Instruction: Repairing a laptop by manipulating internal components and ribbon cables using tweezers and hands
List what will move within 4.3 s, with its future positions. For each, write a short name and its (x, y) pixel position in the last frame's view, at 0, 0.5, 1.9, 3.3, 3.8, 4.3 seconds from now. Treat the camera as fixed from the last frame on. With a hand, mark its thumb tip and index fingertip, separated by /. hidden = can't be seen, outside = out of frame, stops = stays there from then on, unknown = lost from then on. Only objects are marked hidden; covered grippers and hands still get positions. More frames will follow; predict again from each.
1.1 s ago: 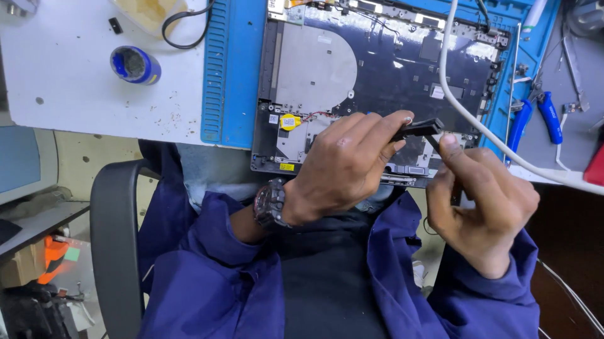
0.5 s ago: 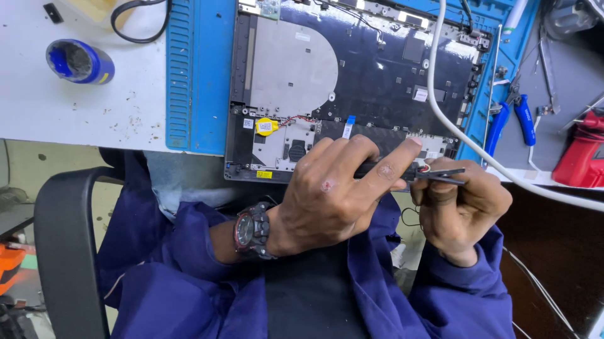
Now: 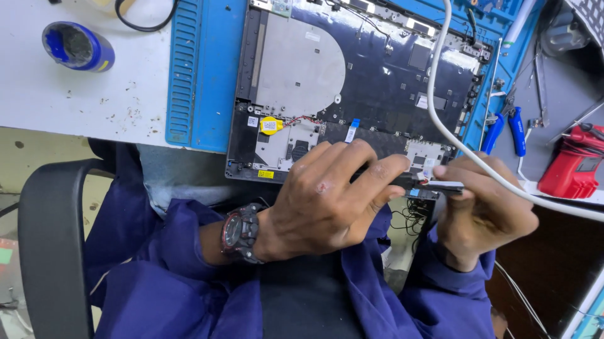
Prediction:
black plastic laptop speaker module: (387, 176) (374, 132) (417, 191) (406, 211) (404, 215) (374, 173)
long metal tweezers: (447, 186) (464, 184) (500, 268) (510, 303) (504, 303) (554, 286)
left hand: (405, 188)/(404, 161) (351, 146)/(368, 124) (413, 190)/(425, 174) (402, 212)/(422, 196) (388, 202)/(412, 203) (348, 149)/(373, 135)
right hand: (464, 190)/(444, 171) (522, 206)/(540, 207) (469, 248)/(445, 217) (449, 261)/(432, 237) (451, 265)/(429, 242) (489, 259)/(473, 218)

